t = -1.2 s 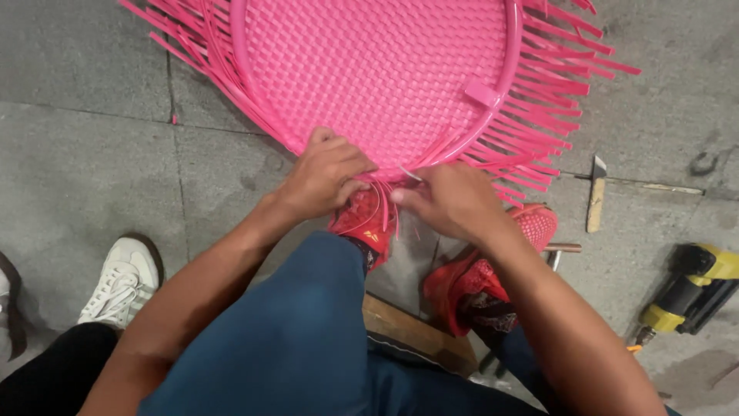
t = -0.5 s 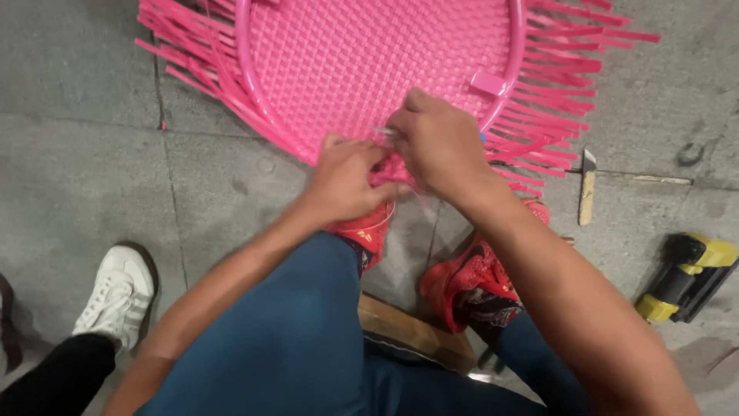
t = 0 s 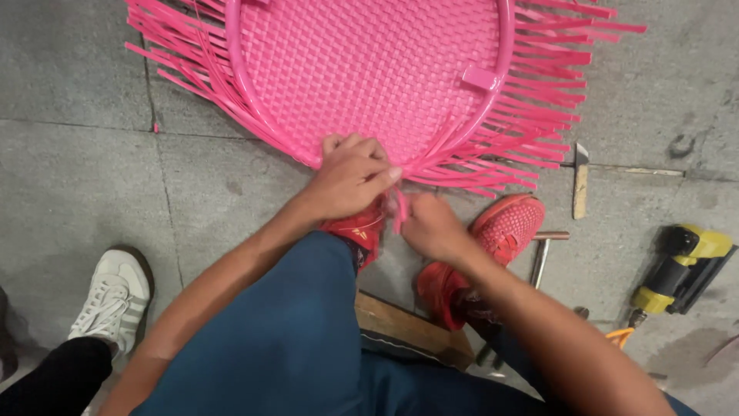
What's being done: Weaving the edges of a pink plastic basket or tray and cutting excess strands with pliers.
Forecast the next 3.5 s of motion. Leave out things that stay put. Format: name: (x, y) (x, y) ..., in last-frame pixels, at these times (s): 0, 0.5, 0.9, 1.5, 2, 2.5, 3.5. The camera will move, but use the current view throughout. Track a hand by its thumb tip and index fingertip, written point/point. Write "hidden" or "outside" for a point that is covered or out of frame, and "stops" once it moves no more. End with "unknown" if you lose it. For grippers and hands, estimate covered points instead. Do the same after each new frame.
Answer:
pink woven round basket: (369, 65) (369, 60) (372, 62) (371, 63) (374, 63) (424, 75) (429, 74)
blue-handled metal weaving tool: (429, 169) (440, 201) (426, 207) (407, 214) (429, 206) (422, 211) (486, 188)
left hand: (395, 176)/(395, 174) (386, 200)/(405, 179) (385, 198)/(384, 170) (389, 177)/(387, 172) (380, 167)/(379, 167) (386, 186)/(394, 182) (371, 184)/(372, 187)
right hand: (399, 222)/(400, 226) (453, 211)/(457, 210) (432, 173)/(438, 177) (414, 215)/(414, 213) (432, 212)/(431, 203) (428, 221)/(427, 209) (407, 196)/(406, 192)

